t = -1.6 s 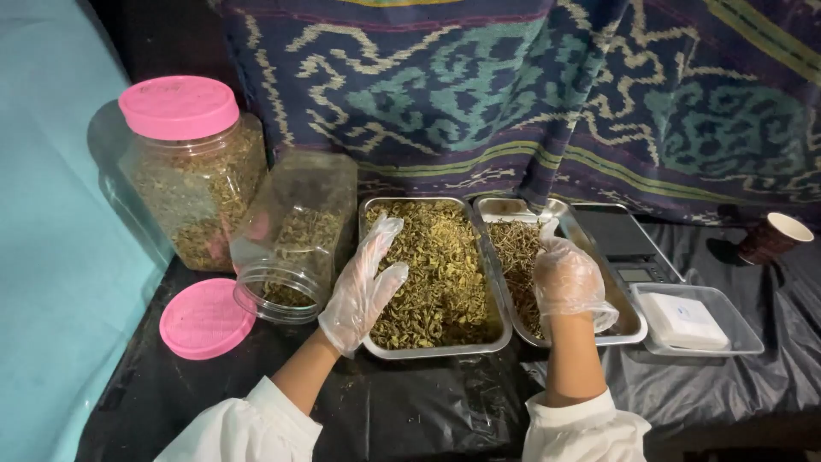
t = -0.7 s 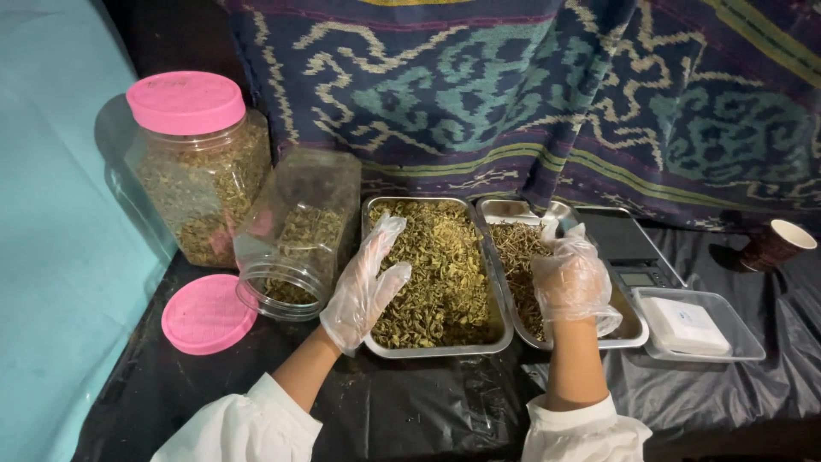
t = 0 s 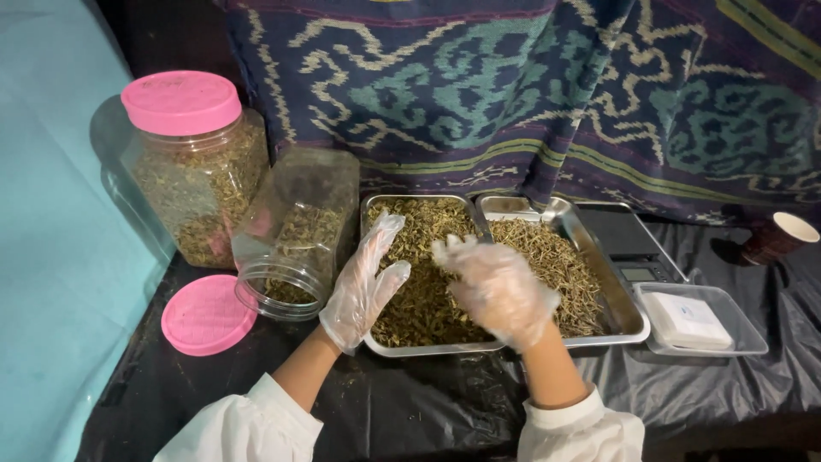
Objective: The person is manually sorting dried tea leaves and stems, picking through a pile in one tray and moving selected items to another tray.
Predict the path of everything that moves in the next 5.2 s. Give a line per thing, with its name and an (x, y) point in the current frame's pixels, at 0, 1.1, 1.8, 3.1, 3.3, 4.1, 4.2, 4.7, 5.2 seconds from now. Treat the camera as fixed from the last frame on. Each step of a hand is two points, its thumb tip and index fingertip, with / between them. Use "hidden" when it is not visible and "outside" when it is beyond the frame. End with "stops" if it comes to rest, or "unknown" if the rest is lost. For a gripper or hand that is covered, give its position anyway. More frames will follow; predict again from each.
right hand: (451, 300)/(436, 268) (445, 296)/(449, 291) (450, 294)/(453, 301) (442, 295)/(446, 289) (438, 300)/(438, 287) (445, 298)/(435, 292) (444, 300)/(433, 293) (440, 294)/(446, 288) (435, 299)/(441, 286)

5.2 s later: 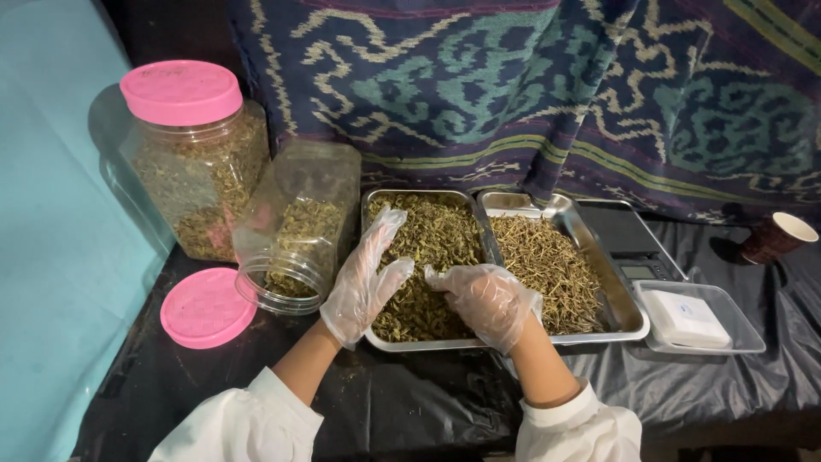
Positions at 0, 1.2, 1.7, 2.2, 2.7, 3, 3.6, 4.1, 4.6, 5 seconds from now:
right hand: (437, 297)/(443, 284) (443, 299)/(443, 291) (443, 296)/(439, 291) (444, 298)/(443, 291) (441, 297)/(442, 289) (447, 291)/(446, 287) (436, 291)/(444, 287) (441, 293)/(456, 296) (439, 298)/(437, 291) (439, 297)/(442, 292)

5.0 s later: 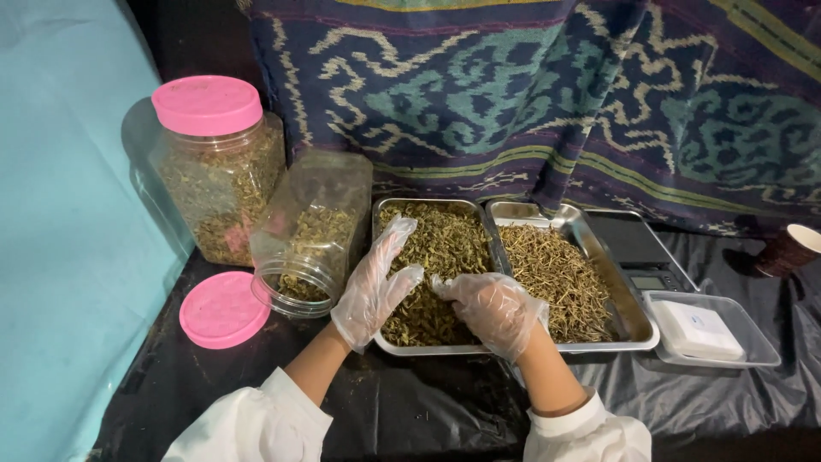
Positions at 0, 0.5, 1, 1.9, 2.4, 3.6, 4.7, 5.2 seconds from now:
small dried tea stem: hidden hidden hidden hidden hidden hidden (441, 293) (454, 260)
left hand: (427, 276)/(406, 224) (419, 272)/(413, 231) (426, 278)/(408, 223) (419, 274)/(411, 231) (428, 274)/(409, 221) (418, 261)/(408, 222) (413, 259)/(405, 217) (408, 254)/(406, 214)
right hand: (447, 302)/(450, 297) (448, 303)/(450, 295) (447, 300)/(449, 296) (471, 290)/(464, 278) (441, 302)/(447, 285) (433, 320)/(424, 304) (430, 288)/(424, 277) (453, 276)/(447, 267)

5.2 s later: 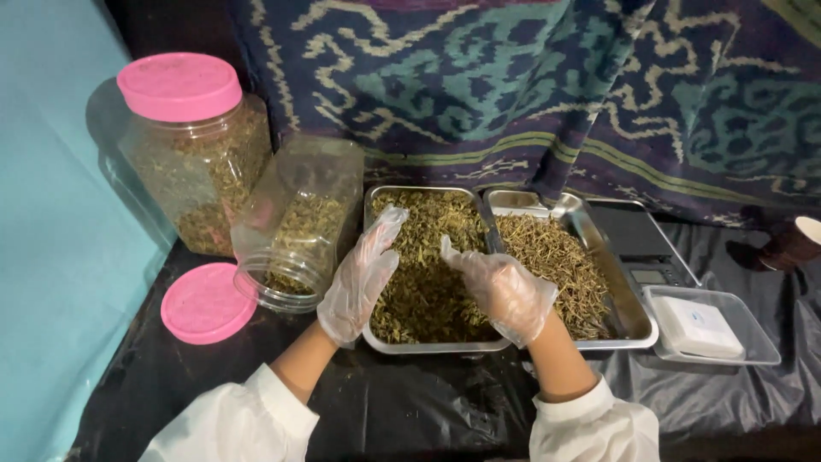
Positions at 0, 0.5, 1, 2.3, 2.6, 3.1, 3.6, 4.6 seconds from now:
small dried tea stem: (449, 258) (450, 268) (451, 265) (529, 247) hidden hidden hidden hidden
left hand: (399, 255)/(397, 212) (398, 254)/(398, 213) (399, 255)/(397, 212) (400, 258)/(382, 206) (405, 260)/(386, 207) (398, 256)/(379, 208) (398, 256)/(381, 210) (400, 259)/(392, 217)
right hand: (448, 275)/(442, 265) (445, 266)/(441, 258) (459, 262)/(455, 257) (535, 250)/(529, 256) (532, 249)/(524, 252) (436, 226)/(426, 223) (464, 252)/(451, 244) (443, 278)/(450, 279)

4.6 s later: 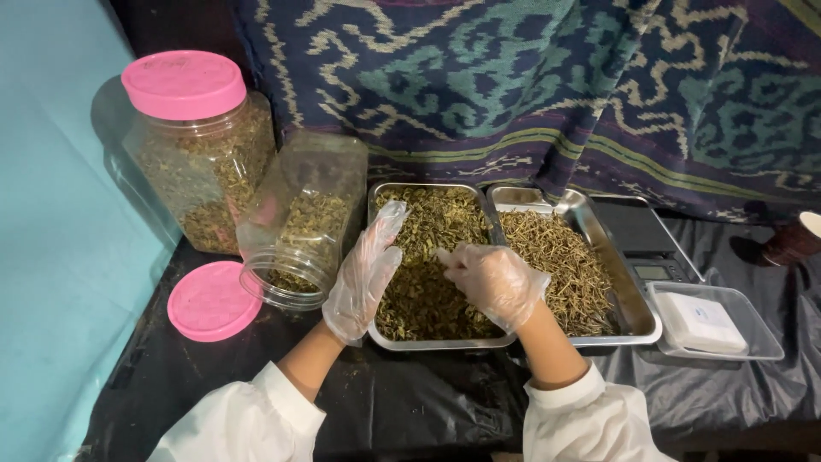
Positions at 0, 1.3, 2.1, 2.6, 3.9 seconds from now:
right hand: (445, 271)/(452, 271) (438, 289)/(437, 278) (430, 272)/(442, 255) (427, 245)/(437, 244) (456, 248)/(459, 244)

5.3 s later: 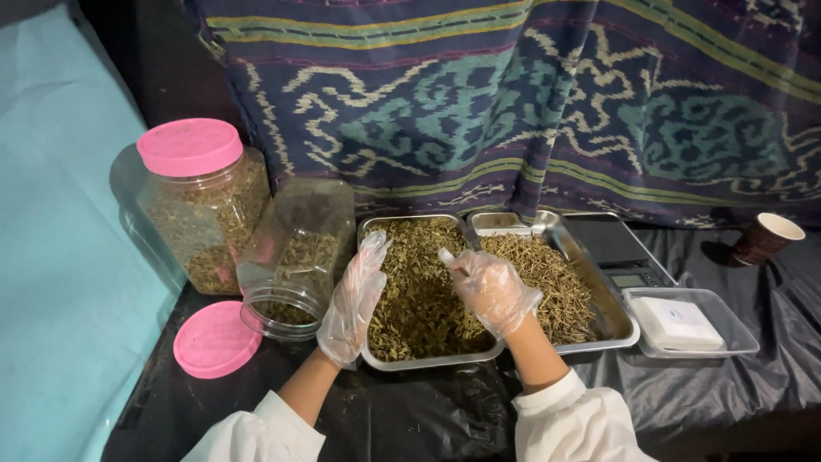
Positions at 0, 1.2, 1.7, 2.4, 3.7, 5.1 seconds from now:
left hand: (377, 279)/(371, 240) (405, 278)/(378, 239) (395, 276)/(375, 237) (397, 272)/(380, 236) (396, 279)/(370, 237) (402, 273)/(376, 241)

